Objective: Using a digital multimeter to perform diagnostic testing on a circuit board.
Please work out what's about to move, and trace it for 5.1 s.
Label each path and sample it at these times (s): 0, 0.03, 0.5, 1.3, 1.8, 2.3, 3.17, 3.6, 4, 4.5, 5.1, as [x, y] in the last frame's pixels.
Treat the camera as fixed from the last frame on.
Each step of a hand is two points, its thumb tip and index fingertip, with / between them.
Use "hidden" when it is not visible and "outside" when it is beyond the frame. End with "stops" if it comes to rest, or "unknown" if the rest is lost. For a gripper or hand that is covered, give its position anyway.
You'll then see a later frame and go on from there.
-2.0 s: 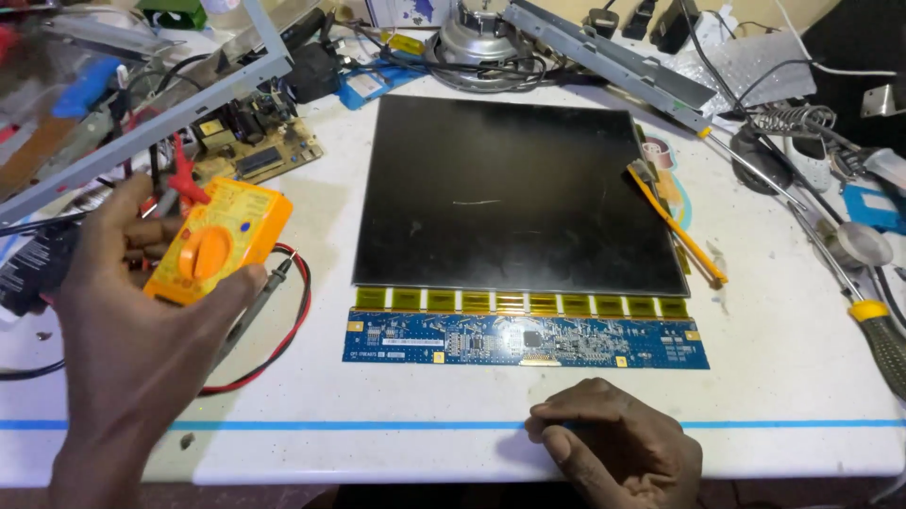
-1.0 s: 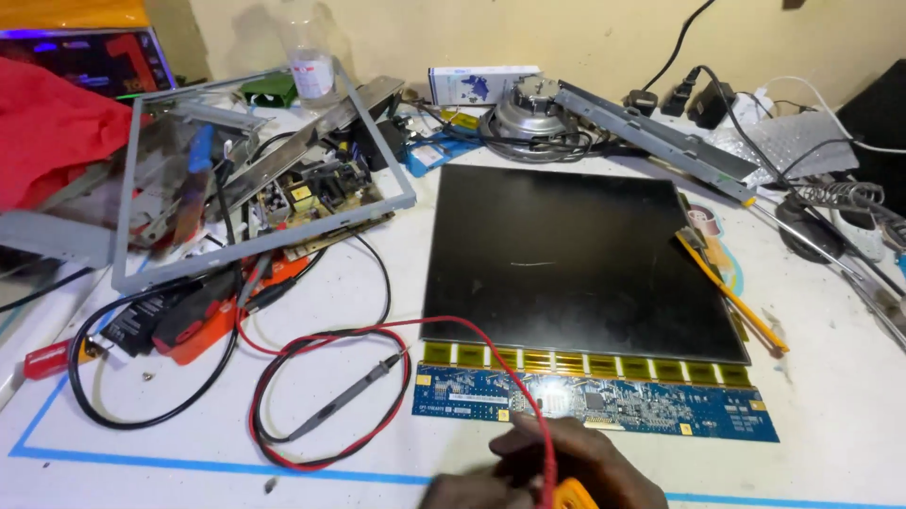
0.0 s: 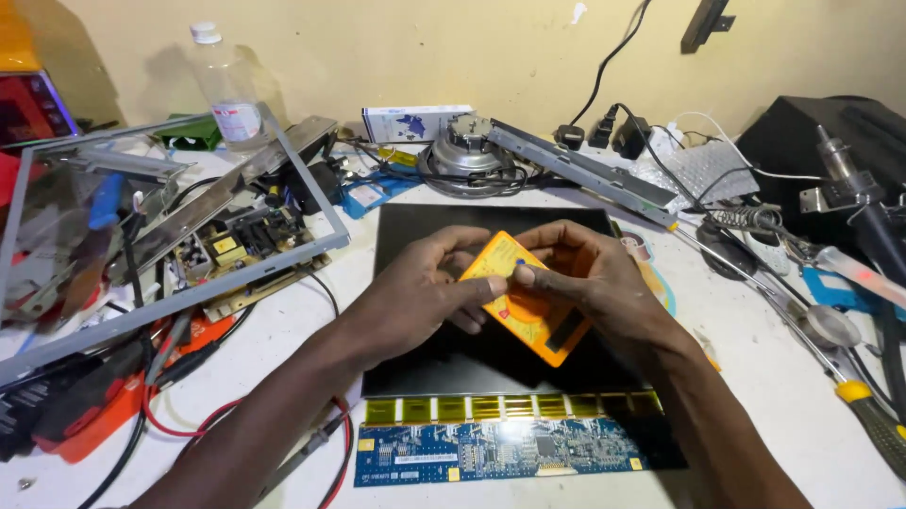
yellow digital multimeter: [528, 298] [527, 298] [515, 269] [494, 269] [489, 270] [490, 273] [499, 266] stops
black test lead with grey probe: [302, 455] [302, 455] [302, 455] [302, 455] [302, 455] [302, 455] [317, 434] [332, 433] [521, 324] [534, 343] [537, 352]
left hand: [502, 275]/[502, 234] [500, 275]/[498, 237] [495, 303]/[493, 268] [301, 322]/[294, 344] [200, 312]/[225, 309] [305, 287]/[353, 255] [429, 192]/[439, 205] [478, 260]/[470, 227] [501, 279]/[510, 260] [504, 302]/[521, 287] [497, 303]/[515, 282]
right hand: [521, 273]/[518, 242] [523, 275]/[516, 240] [549, 251]/[560, 229] [517, 240]/[516, 232] [511, 248]/[510, 231] [516, 254]/[514, 235] [521, 262]/[507, 254] [518, 255]/[518, 248] [528, 276]/[533, 262] [518, 274]/[523, 276] [504, 289]/[529, 285]

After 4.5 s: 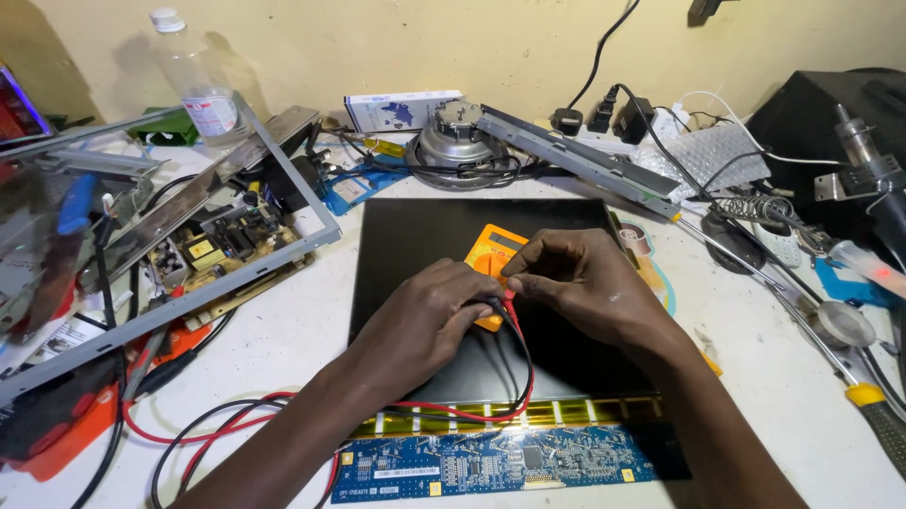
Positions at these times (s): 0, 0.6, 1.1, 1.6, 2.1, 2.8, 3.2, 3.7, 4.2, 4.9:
yellow digital multimeter: [491, 269] [490, 268] [488, 268] [489, 268] [482, 274] [460, 267] stops
black test lead with grey probe: [524, 353] [528, 362] [521, 367] [519, 366] [288, 478] [288, 478] [288, 478] [288, 478] [300, 499] outside
red test lead with grey and red probe: [144, 361] [144, 361] [144, 361] [144, 361] [144, 361] [123, 386] [137, 378] [203, 426] [459, 346] [715, 456]
left hand: [490, 313]/[509, 296] [484, 312]/[503, 290] [492, 311]/[507, 301] [490, 333]/[497, 300] [464, 313]/[472, 282] [117, 395]/[105, 397] [146, 401]/[123, 370] [207, 461]/[208, 492] outside/[268, 508] outside
right hand: [506, 281]/[511, 283] [491, 298]/[517, 294] [505, 305]/[515, 294] [503, 278]/[503, 281] [501, 278]/[509, 274] [488, 288]/[485, 276] [488, 287]/[484, 289] [410, 359]/[403, 305] [424, 373]/[426, 356] [790, 485]/[689, 427]

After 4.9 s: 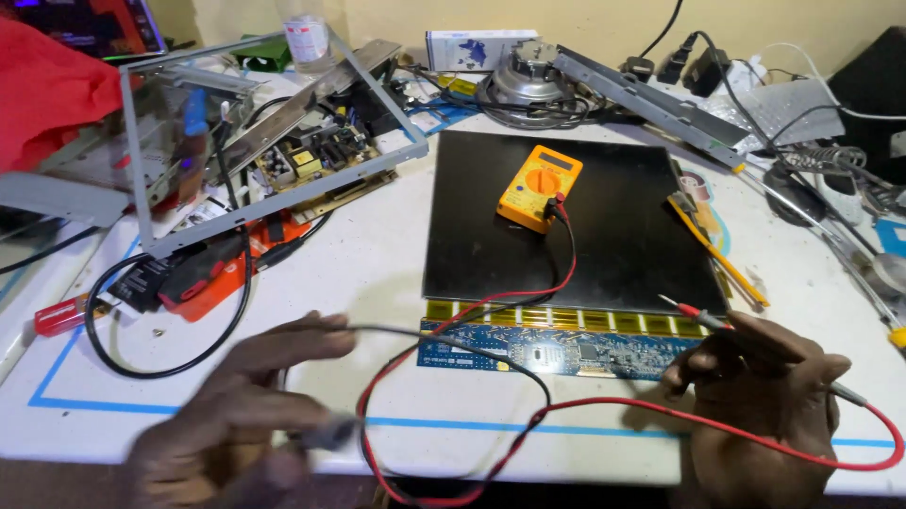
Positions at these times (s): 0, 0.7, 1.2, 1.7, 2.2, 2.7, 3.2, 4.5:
yellow digital multimeter: [539, 188] [539, 188] [533, 181] [627, 185] [640, 190] [655, 183] [669, 180] [634, 206]
black test lead with grey probe: [326, 431] [557, 371] [452, 182] [475, 224] [468, 230] [465, 223] [464, 222] [621, 177]
red test lead with grey and red probe: [764, 346] [659, 355] [575, 212] [694, 206] [716, 205] [724, 207] [723, 205] [716, 204]
left hand: [283, 452]/[332, 423] [541, 385]/[584, 365] [467, 163]/[492, 166] [492, 210]/[500, 212] [494, 217]/[505, 219] [492, 211]/[503, 214] [488, 206]/[502, 221] [632, 227]/[604, 185]
right hand: [835, 358]/[744, 321] [619, 349]/[613, 306] [538, 215]/[548, 185] [648, 207]/[660, 188] [675, 200]/[685, 185] [684, 199]/[697, 196] [684, 204]/[694, 194] [675, 194]/[681, 186]

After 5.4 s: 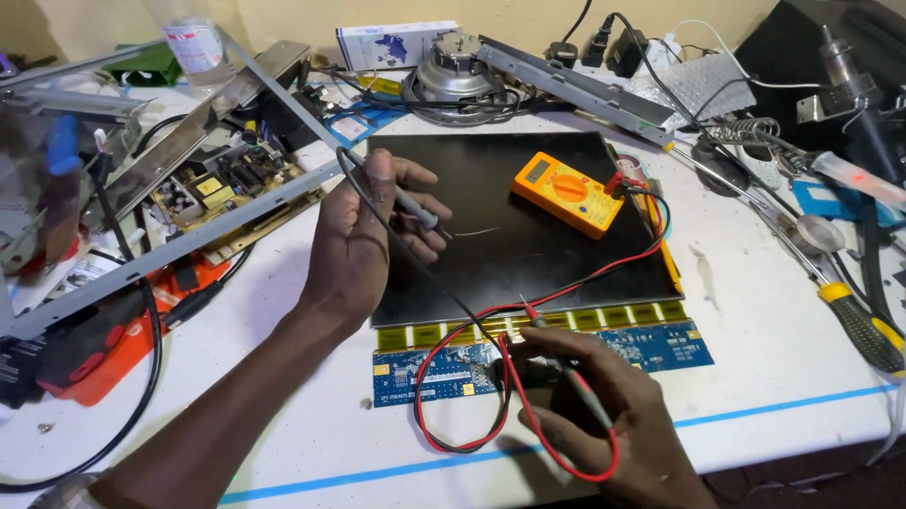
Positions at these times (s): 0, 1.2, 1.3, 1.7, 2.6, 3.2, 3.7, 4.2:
black test lead with grey probe: [408, 204] [458, 260] [454, 299] [447, 334] [444, 347] [463, 353] [448, 284] [417, 314]
red test lead with grey and red probe: [569, 370] [858, 317] [800, 342] [598, 411] [537, 388] [611, 349] [620, 349] [573, 396]
left hand: [383, 161]/[434, 186] [499, 262]/[507, 255] [509, 291]/[519, 282] [508, 342]/[519, 330] [501, 347]/[530, 328] [514, 350]/[528, 335] [490, 290]/[509, 283] [465, 323]/[484, 312]
right hand: [528, 405]/[530, 336] [853, 362]/[861, 300] [782, 377]/[785, 324] [565, 376]/[582, 362] [542, 400]/[530, 393] [581, 399]/[571, 349] [597, 349]/[596, 290] [537, 366]/[549, 347]

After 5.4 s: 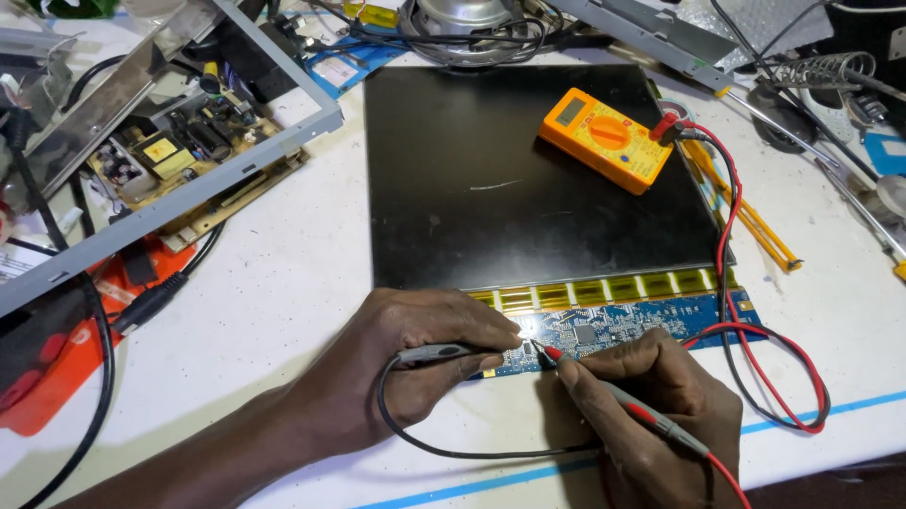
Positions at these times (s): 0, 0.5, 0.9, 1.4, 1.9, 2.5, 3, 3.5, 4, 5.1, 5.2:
black test lead with grey probe: [436, 352] [441, 375] [439, 359] [437, 358] [440, 362] [442, 360] [440, 359] [441, 360] [430, 344] [405, 339] [406, 340]
red test lead with grey and red probe: [626, 402] [626, 412] [624, 411] [624, 411] [615, 420] [615, 425] [621, 419] [615, 422] [626, 425] [599, 404] [599, 404]
left hand: [497, 357]/[520, 347] [494, 365]/[528, 354] [495, 362]/[523, 347] [498, 367]/[524, 352] [493, 369]/[526, 353] [491, 367]/[524, 350] [489, 366]/[525, 349] [493, 365]/[525, 352] [493, 364]/[507, 350] [468, 358]/[481, 353] [468, 357]/[481, 353]
right hand: [564, 373]/[582, 383] [556, 373]/[578, 394] [559, 374]/[577, 390] [561, 378]/[575, 392] [552, 380]/[569, 389] [555, 385]/[565, 388] [561, 376]/[578, 396] [560, 381]/[568, 387] [565, 382]/[576, 375] [536, 374]/[548, 376] [535, 372]/[547, 374]

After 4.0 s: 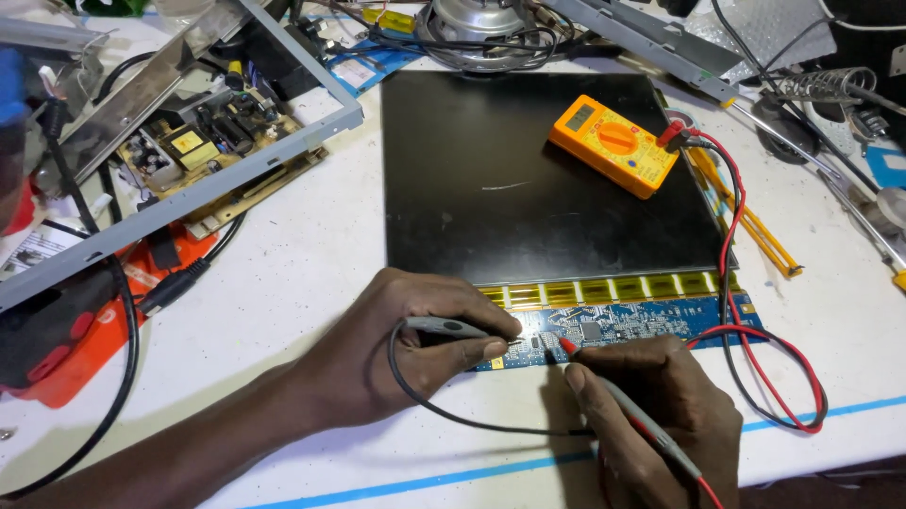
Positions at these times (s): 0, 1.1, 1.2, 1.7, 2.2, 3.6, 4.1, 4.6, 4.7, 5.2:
black test lead with grey probe: [447, 328] [424, 323] [424, 324] [435, 308] [431, 298] [432, 301] [436, 297] stops
red test lead with grey and red probe: [633, 414] [606, 393] [607, 394] [605, 394] [607, 395] stops
left hand: [508, 348]/[521, 337] [484, 341]/[496, 339] [485, 340]/[496, 339] [494, 331]/[501, 330] [492, 322]/[495, 323] [487, 327]/[492, 328] [492, 324]/[489, 327] stops
right hand: [574, 372]/[585, 366] [546, 364]/[557, 366] [545, 362]/[556, 365] [545, 362]/[555, 364] [545, 360]/[553, 364] [544, 363]/[556, 368] [543, 361]/[558, 365] [542, 360]/[556, 366] stops

